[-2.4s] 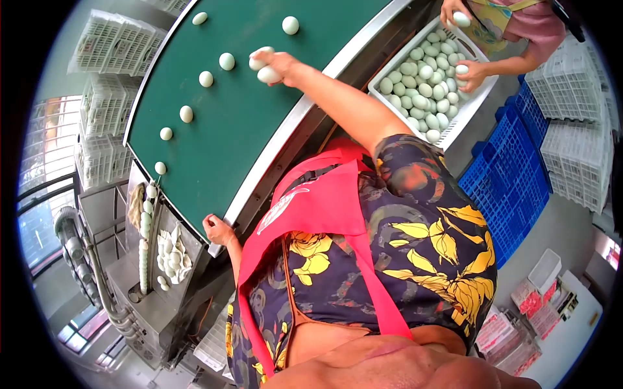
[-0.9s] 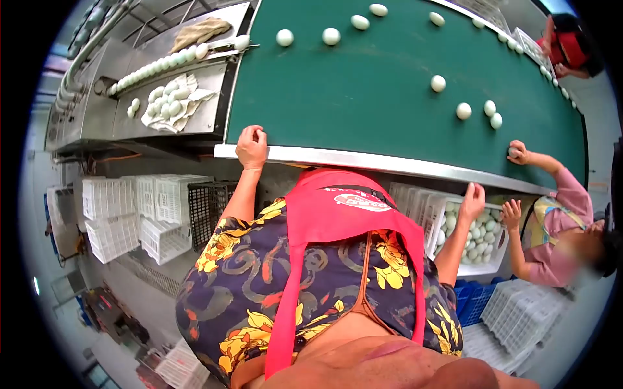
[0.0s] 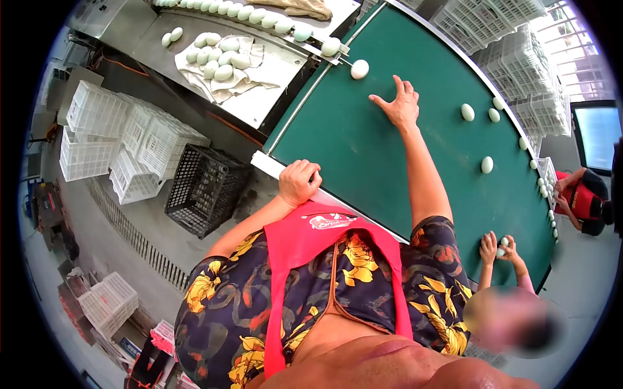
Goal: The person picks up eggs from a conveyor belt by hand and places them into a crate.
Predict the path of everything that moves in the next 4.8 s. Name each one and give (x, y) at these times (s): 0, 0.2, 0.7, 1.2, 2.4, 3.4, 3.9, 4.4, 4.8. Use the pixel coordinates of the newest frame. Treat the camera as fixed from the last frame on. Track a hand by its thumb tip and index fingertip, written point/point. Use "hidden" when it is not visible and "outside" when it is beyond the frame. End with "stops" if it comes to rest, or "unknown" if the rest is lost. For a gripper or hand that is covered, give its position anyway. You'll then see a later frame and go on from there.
pair of pale duck eggs: (359, 69) (359, 69) (396, 89) (418, 120) (416, 267) hidden hidden hidden hidden
pair of pale duck eggs: hidden hidden hidden hidden hidden hidden (438, 135) (457, 143) (470, 171)
left hand: (314, 171)/(316, 170) (318, 176)/(320, 175) (324, 178)/(326, 177) (326, 176)/(329, 174) (274, 117)/(274, 116) (261, 110)/(261, 107) (285, 138)/(287, 137) (308, 167)/(312, 164) (308, 168)/(313, 166)
right hand: (372, 99)/(397, 76) (367, 98)/(390, 68) (390, 92)/(399, 80) (404, 133)/(414, 113) (420, 259)/(421, 258) (385, 272)/(388, 272) (427, 194)/(439, 189) (456, 134)/(469, 136) (469, 169)/(477, 178)

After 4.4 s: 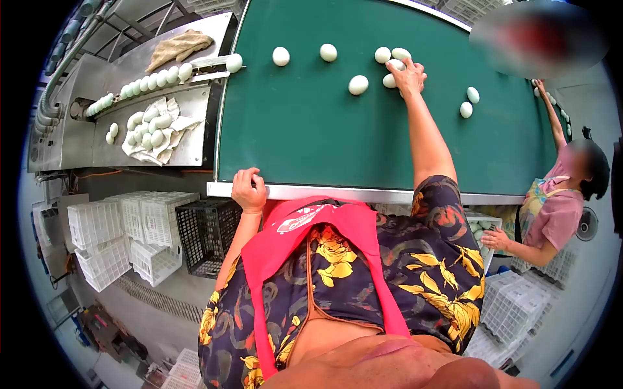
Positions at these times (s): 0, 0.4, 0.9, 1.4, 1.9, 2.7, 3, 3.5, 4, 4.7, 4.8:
pair of pale duck eggs: (392, 73) (423, 92) (427, 145) (425, 221) (430, 221) hidden hidden hidden hidden hidden hidden
left hand: (254, 175)/(256, 171) (255, 176)/(258, 172) (242, 167)/(246, 164) (217, 152)/(219, 151) (210, 147)/(212, 146) (213, 153)/(216, 151) (211, 154)/(213, 152) (224, 162)/(227, 159) (247, 172)/(248, 171) (270, 186)/(271, 182) (277, 189)/(277, 185)
right hand: (386, 66)/(403, 59) (422, 91)/(437, 95) (434, 129)/(426, 128) (426, 220)/(430, 226) (412, 230)/(426, 237) (435, 239)/(439, 243) (425, 245)/(430, 244) (397, 136)/(408, 128) (350, 87)/(368, 69) (278, 72)/(283, 36) (281, 69)/(286, 35)

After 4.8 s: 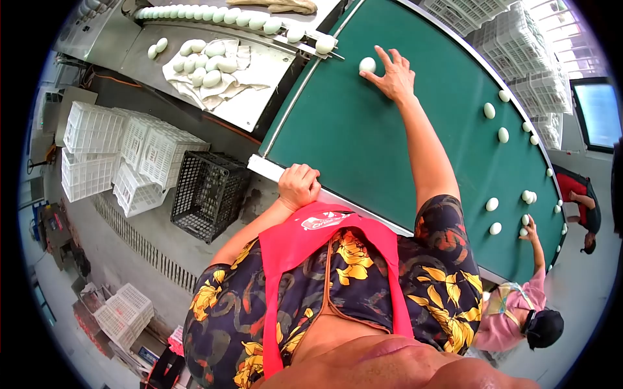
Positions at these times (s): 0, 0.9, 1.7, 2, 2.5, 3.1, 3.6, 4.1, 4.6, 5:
pair of pale duck eggs: (367, 66) (448, 171) (433, 254) (428, 258) hidden hidden hidden hidden hidden hidden
pair of pale duck eggs: hidden hidden hidden hidden hidden hidden (472, 177) (472, 177) (491, 183) (488, 199)
left hand: (313, 179)/(316, 176) (305, 164)/(309, 162) (264, 120)/(264, 119) (262, 116)/(263, 116) (260, 113)/(261, 112) (262, 116)/(263, 115) (260, 114)/(262, 114) (268, 123)/(270, 123) (282, 142)/(286, 140) (287, 151)/(291, 147)
right hand: (362, 75)/(380, 48) (395, 142)/(405, 131) (412, 240)/(425, 241) (409, 250)/(427, 256) (417, 244)/(429, 248) (407, 253)/(413, 255) (407, 239)/(416, 241) (438, 186)/(460, 186) (460, 158)/(473, 156) (456, 168)/(467, 165)

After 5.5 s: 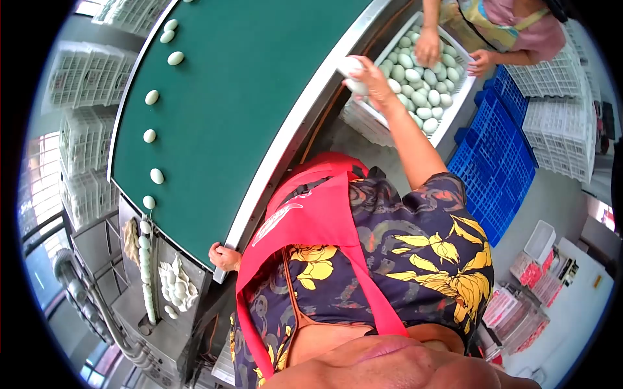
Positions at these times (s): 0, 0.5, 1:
pair of pale duck eggs: (353, 75) (392, 92) hidden
left hand: (217, 248)/(217, 243) (207, 251)/(208, 247) (203, 252)/(203, 248)
right hand: (351, 70)/(346, 60) (389, 95)/(409, 73) (383, 119)/(380, 107)

